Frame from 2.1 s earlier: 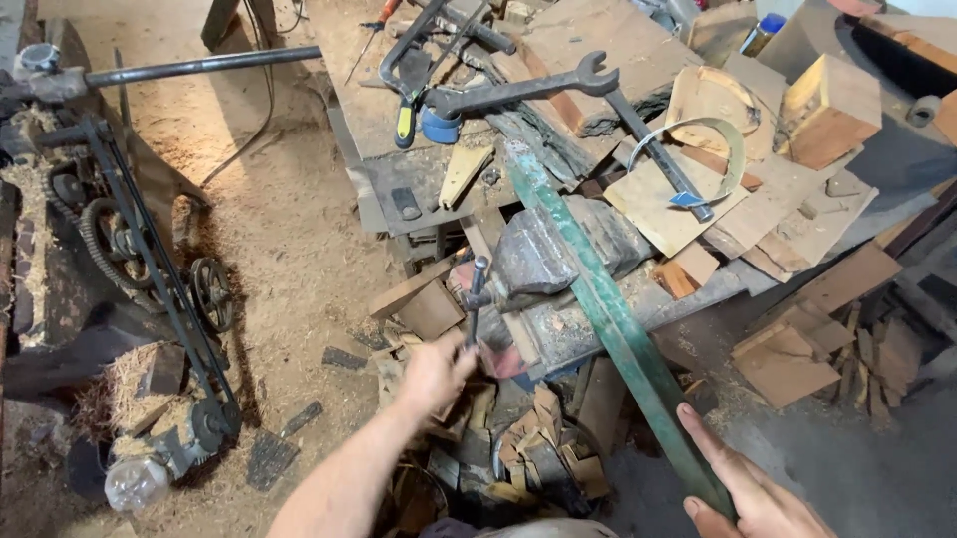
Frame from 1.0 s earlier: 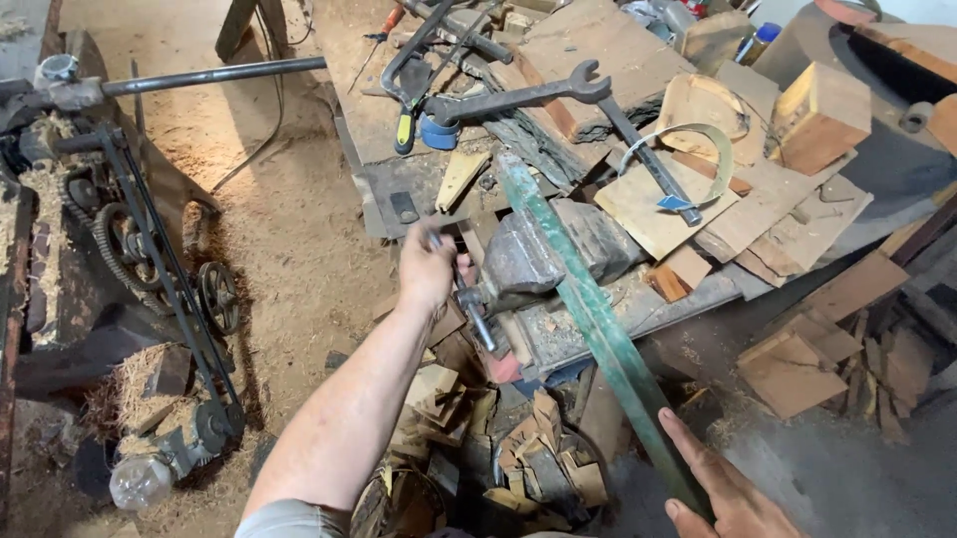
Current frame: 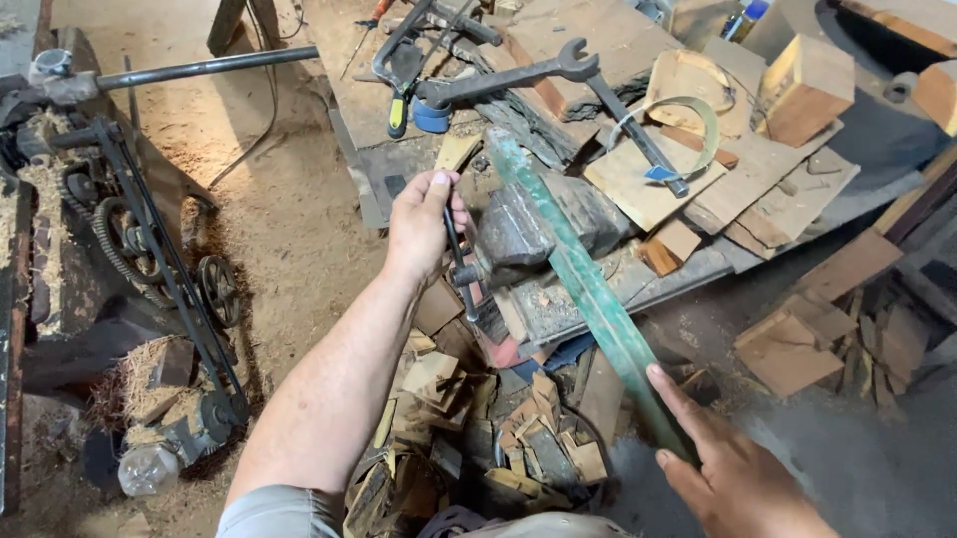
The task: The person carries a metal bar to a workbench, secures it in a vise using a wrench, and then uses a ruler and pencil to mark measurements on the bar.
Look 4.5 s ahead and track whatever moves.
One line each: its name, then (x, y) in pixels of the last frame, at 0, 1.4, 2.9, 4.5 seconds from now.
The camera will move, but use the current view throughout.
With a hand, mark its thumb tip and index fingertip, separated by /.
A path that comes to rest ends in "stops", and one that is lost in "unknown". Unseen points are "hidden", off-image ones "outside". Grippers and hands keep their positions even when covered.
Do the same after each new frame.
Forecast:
green metal bar: (589, 296) (581, 266) (607, 307) hidden
metal vise handle: (458, 260) (463, 270) (469, 272) (467, 287)
left hand: (443, 178)/(461, 181) (530, 345)/(527, 348) (514, 350)/(524, 342) (487, 315)/(483, 328)
right hand: (653, 449)/(650, 367) (644, 419)/(640, 343) (695, 484)/(706, 399) unknown

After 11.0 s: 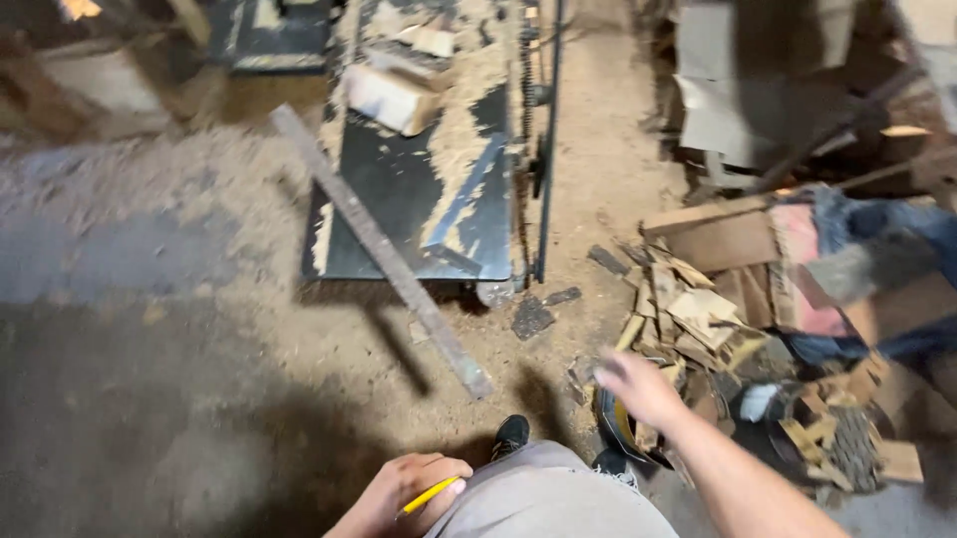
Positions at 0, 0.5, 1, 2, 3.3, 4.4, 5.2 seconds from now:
steel try square ruler: (461, 202) (435, 201) (492, 232) outside outside (939, 248) outside
yellow pencil: (429, 495) hidden hidden outside (943, 453) (789, 260) (820, 245)
right hand: (595, 377)/(598, 356) (457, 277)/(464, 259) (528, 324)/(528, 305) outside outside outside (915, 394)/(901, 380)

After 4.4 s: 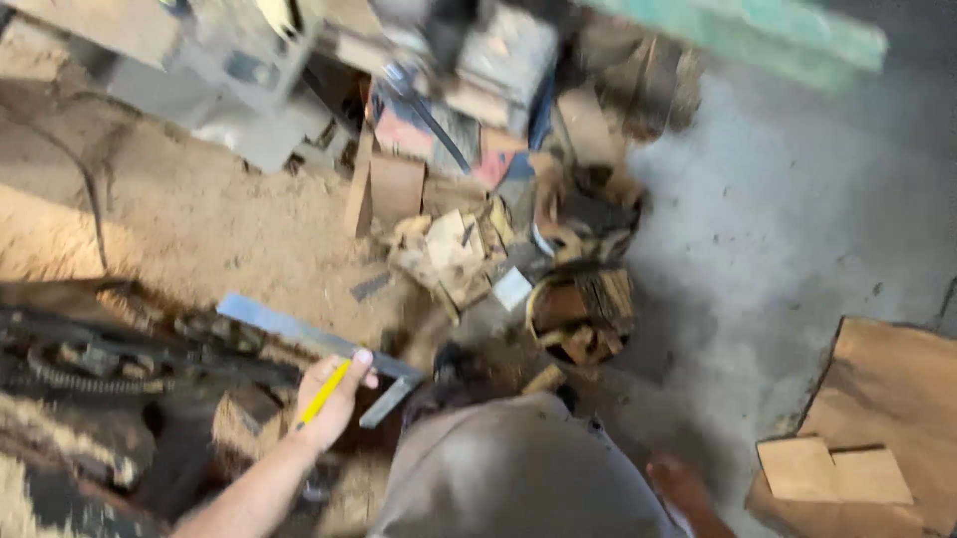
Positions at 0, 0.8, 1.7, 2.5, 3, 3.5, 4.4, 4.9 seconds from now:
steel try square ruler: (332, 344) (296, 339) (677, 276) (604, 266) (586, 283) (584, 278) (752, 98) (750, 66)
yellow pencil: (323, 393) (305, 389) (575, 306) (451, 302) (431, 313) (433, 301) (574, 131) (581, 102)
left hand: (366, 356)/(373, 382) (350, 353)/(364, 379) (665, 268)/(682, 297) (528, 243)/(535, 254) (503, 256)/(503, 279) (503, 251)/(504, 274) (672, 75)/(679, 93) (671, 45)/(678, 57)
right hand: (649, 464)/(649, 462) (494, 365)/(490, 336) (739, 315)/(727, 281) unknown

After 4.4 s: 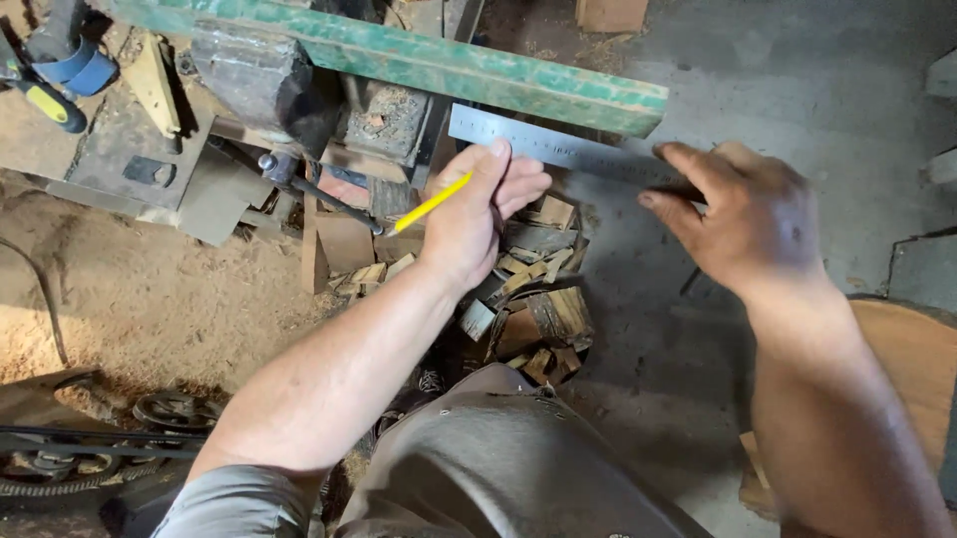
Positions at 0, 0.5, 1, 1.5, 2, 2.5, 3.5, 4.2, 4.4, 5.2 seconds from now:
steel try square ruler: (580, 154) (576, 126) (570, 121) (575, 118) (568, 116) (565, 113) (558, 114) (565, 111) stops
yellow pencil: (429, 205) (432, 178) (428, 176) (430, 175) (435, 164) (410, 196) (453, 259) (465, 292) (456, 263) (415, 143)
left hand: (501, 147)/(515, 158) (500, 120)/(513, 126) (491, 112)/(498, 125) (490, 111)/(499, 123) (491, 110)/(499, 122) (438, 147)/(460, 132) (455, 298)/(452, 265) (459, 329)/(454, 303) (446, 301)/(446, 268) (414, 195)/(403, 147)
right hand: (643, 199)/(663, 150) (648, 167)/(674, 119) (663, 157)/(663, 121) (680, 136)/(667, 123) (674, 137)/(663, 127) (676, 133)/(664, 134) (674, 130)/(662, 143) (689, 137)/(682, 149) (685, 130)/(673, 142) (683, 135)/(671, 143)

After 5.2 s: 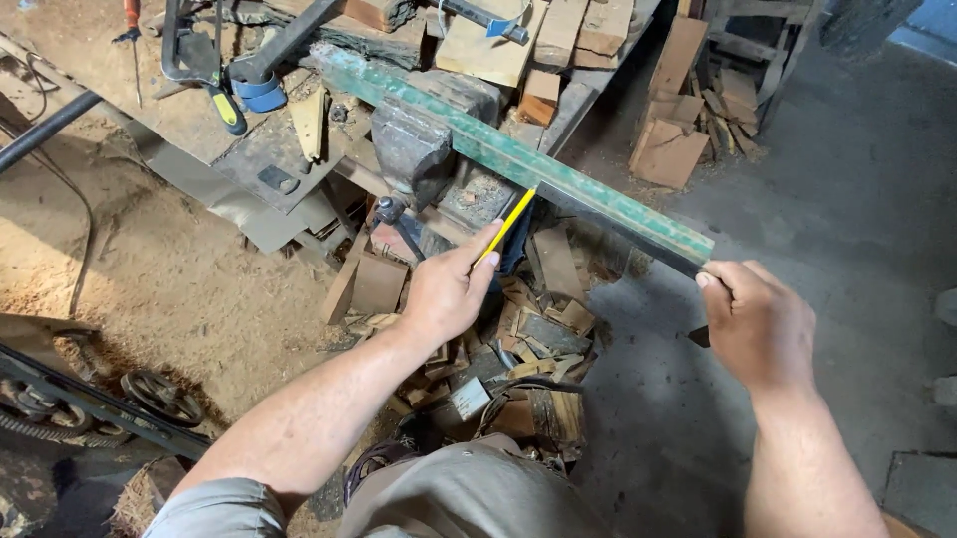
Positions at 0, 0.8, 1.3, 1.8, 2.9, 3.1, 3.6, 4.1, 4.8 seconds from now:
steel try square ruler: (628, 233) (626, 231) (627, 230) (635, 263) (529, 270) (537, 222) (527, 219) (527, 206) (530, 198)
yellow pencil: (508, 223) (509, 218) (509, 220) (476, 284) (472, 290) (462, 300) (444, 320) (485, 249) (496, 217)
left hand: (495, 259)/(497, 222) (491, 255)/(496, 220) (492, 256)/(497, 222) (466, 311)/(471, 290) (459, 322)/(463, 318) (453, 320)/(459, 314) (436, 338)/(442, 337) (465, 282)/(474, 253) (479, 255)/(483, 222)
right hand: (714, 278)/(703, 282) (713, 278)/(703, 280) (712, 278)/(704, 277) (705, 309)/(700, 302) (571, 253)/(583, 212) (572, 196)/(584, 160) (566, 194)/(575, 160) (558, 189)/(566, 155) (552, 189)/(559, 153)

